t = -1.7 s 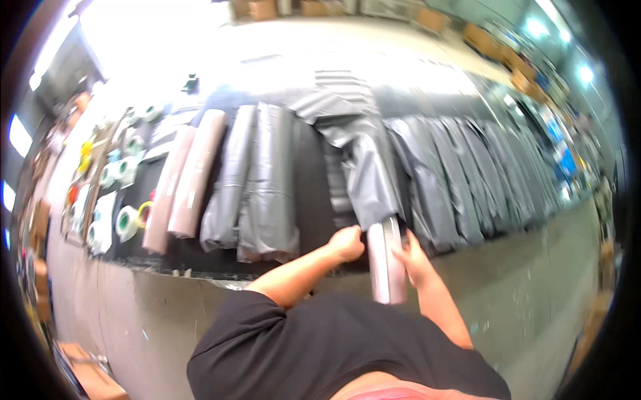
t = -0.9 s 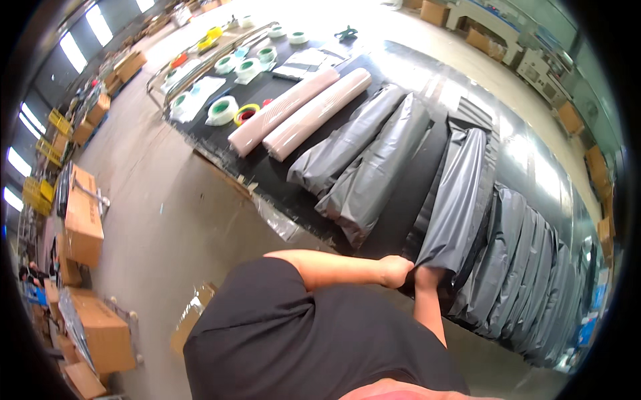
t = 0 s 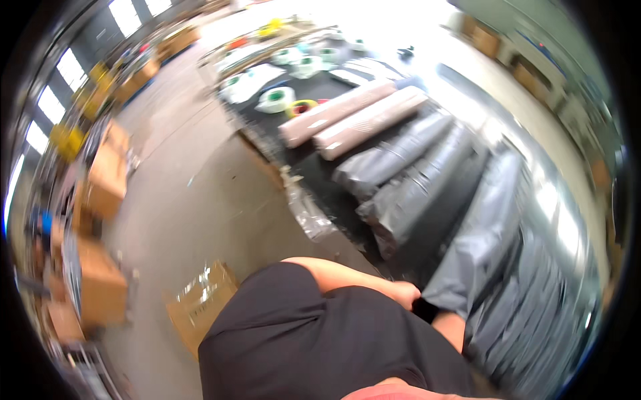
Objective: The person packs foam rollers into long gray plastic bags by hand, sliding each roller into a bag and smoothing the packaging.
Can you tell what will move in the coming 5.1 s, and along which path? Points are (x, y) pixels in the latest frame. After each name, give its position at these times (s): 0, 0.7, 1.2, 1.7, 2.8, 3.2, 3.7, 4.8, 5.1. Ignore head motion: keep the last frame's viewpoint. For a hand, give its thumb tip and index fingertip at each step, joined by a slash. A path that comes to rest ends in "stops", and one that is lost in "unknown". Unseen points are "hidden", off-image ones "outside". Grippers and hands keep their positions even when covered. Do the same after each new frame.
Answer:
long gray plastic bag: (481, 235) (479, 239) (464, 240) (458, 236) (459, 267) (454, 261) (468, 247) (491, 206) (490, 202)
left hand: (408, 310)/(410, 305) (432, 256)/(428, 262) (419, 248)/(416, 251) (400, 285)/(401, 282) (390, 302)/(393, 301) (381, 293)/(384, 289) (432, 251)/(452, 246) (469, 202)/(455, 209) (465, 213)/(455, 214)
right hand: (446, 277)/(450, 273) (471, 298)/(481, 302) (451, 294)/(449, 297) (444, 307)/(454, 304) (390, 327)/(398, 326) (379, 380)/(380, 382) (478, 282)/(477, 262) (508, 226)/(499, 237) (496, 230)/(495, 236)

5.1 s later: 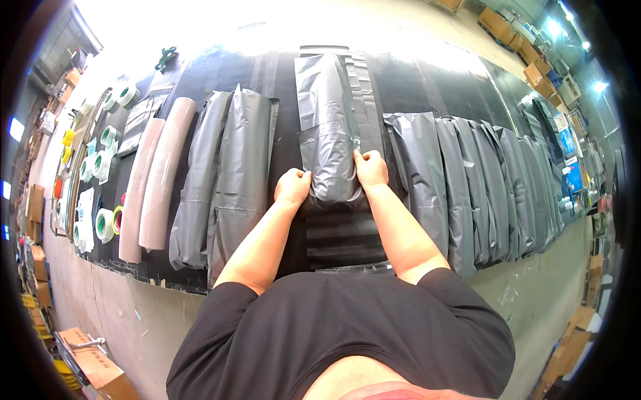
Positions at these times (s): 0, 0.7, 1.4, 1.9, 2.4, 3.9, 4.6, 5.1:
pink foam roller: (165, 172) (165, 172) (165, 172) (165, 166) (173, 190) (428, 281) (380, 286) (392, 301)
long gray plastic bag: (329, 132) (330, 130) (282, 177) stops
left hand: (308, 170)/(301, 176) (324, 142)/(312, 136) (224, 189)/(210, 169) (171, 212)/(147, 194) (168, 220)/(178, 210) (368, 295)/(376, 285) (338, 212)/(337, 211) (368, 216)/(367, 211)
right hand: (356, 152)/(362, 157) (330, 152)/(356, 136) (301, 210)/(324, 188) (326, 239)/(341, 216) (356, 318)/(356, 307) (412, 354)/(426, 310) (395, 357)/(421, 319) (409, 362)/(430, 322)

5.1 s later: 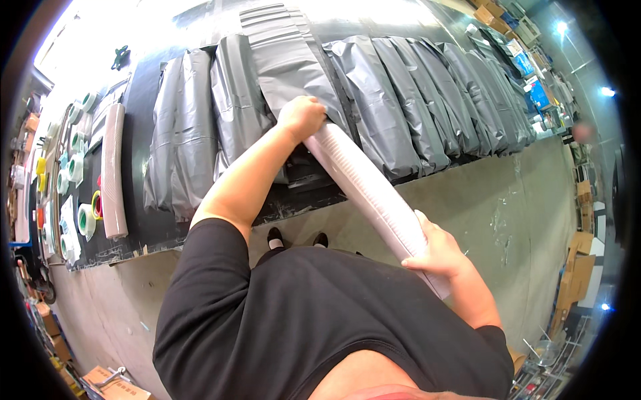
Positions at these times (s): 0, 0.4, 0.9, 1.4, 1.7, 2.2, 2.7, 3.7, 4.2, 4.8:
pink foam roller: (369, 195) (374, 198) (344, 182) hidden hidden hidden hidden hidden hidden hidden
long gray plastic bag: (292, 80) (296, 79) (320, 117) (310, 120) (309, 113) (306, 112) (307, 107) (298, 131) (313, 153) (314, 155)
left hand: (322, 122)/(321, 119) (306, 145)/(293, 128) (333, 207)/(332, 191) (327, 232)/(324, 219) (315, 228)/(315, 219) (316, 232)/(317, 220) (317, 231)/(315, 222) (283, 205)/(285, 209) (298, 232)/(300, 234) (311, 253)/(311, 248)
right hand: (409, 262)/(417, 214) (418, 251)/(396, 222) (360, 208)/(369, 184) (336, 190)/(336, 181) (306, 177)/(305, 164) (294, 140)/(287, 132) (295, 139)/(289, 133) (356, 195)/(362, 190) (362, 201)/(360, 194) (307, 246)/(310, 241)

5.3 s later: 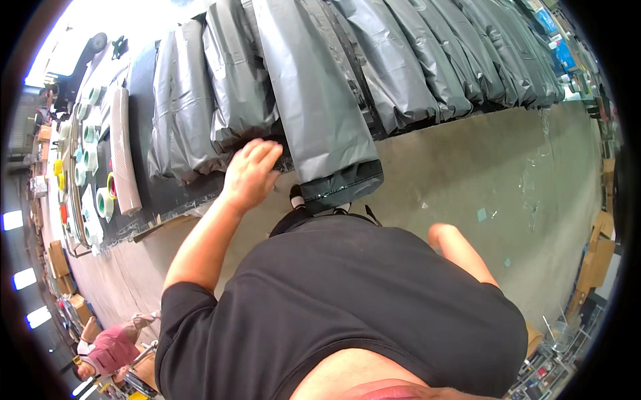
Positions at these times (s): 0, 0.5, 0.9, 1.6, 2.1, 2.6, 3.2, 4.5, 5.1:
pink foam roller: (122, 150) (122, 150) (122, 150) (122, 150) (122, 150) (122, 150) (122, 150) (193, 63) (387, 100)
long gray plastic bag: (312, 100) (306, 79) (301, 73) (285, 24) (280, 26) (272, 15) (127, 97) (125, 138) (125, 138)
left hand: (276, 178)/(282, 149) (288, 112)/(306, 93) (287, 116)/(303, 99) (255, 43)/(253, 58) (268, 54)/(264, 40) (299, 30)/(276, 44) (128, 110)/(121, 98) (193, 117)/(199, 101) (305, 97)/(310, 90)
right hand: (429, 237)/(431, 231) (362, 115)/(342, 99) (357, 118)/(335, 106) (323, 9)/(327, 20) (318, 36)/(328, 36) (307, 32)/(309, 36) (211, 84)/(212, 46) (294, 57)/(296, 41) (422, 79)/(361, 78)

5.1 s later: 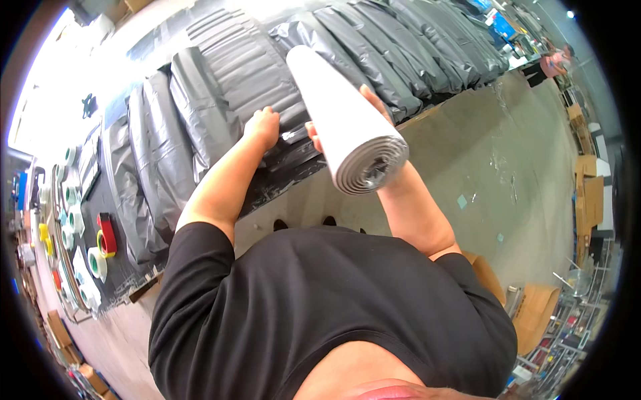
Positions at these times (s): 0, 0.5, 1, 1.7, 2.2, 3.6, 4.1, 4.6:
pink foam roller: (343, 115) (328, 145) (342, 165) (327, 154) (311, 151) hidden hidden hidden
long gray plastic bag: (250, 80) (248, 73) (243, 67) (283, 95) (271, 95) (302, 116) (300, 122) (302, 132)
left hand: (271, 131)/(273, 124) (267, 118)/(265, 120) (280, 99)/(279, 98) (318, 175)/(317, 159) (299, 178)/(291, 165) (385, 182)/(385, 170) stops
right hand: (367, 89)/(317, 101) (367, 198)/(367, 145) (392, 218)/(387, 171) (325, 164)/(341, 135) (311, 166)/(311, 160) (332, 130)/(344, 135) (327, 123)/(331, 130) (336, 140)/(339, 144)

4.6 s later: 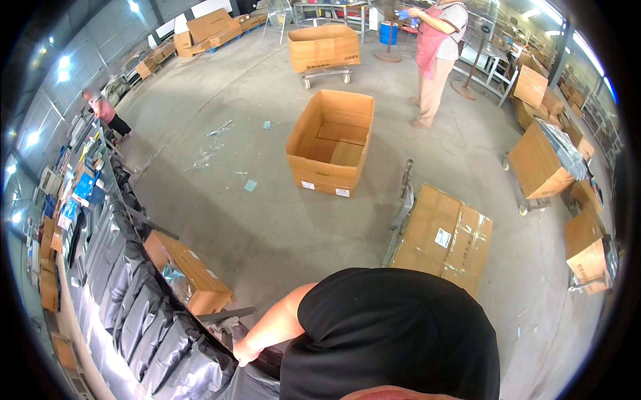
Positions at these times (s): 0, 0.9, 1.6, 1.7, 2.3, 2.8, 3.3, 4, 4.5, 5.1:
long gray plastic bag: (250, 386) outside outside outside outside outside outside outside outside outside
left hand: (250, 329)/(246, 331) (311, 373)/(311, 373) (315, 372)/(310, 370) (314, 373)/(310, 369) (318, 378)/(315, 374) (330, 379)/(322, 379) outside outside outside outside
right hand: (242, 367)/(244, 361) (256, 373)/(252, 377) (306, 378)/(304, 380) (305, 381)/(299, 382) (307, 382)/(303, 384) (289, 287)/(285, 288) (226, 370)/(225, 385) (230, 392)/(233, 397) outside outside

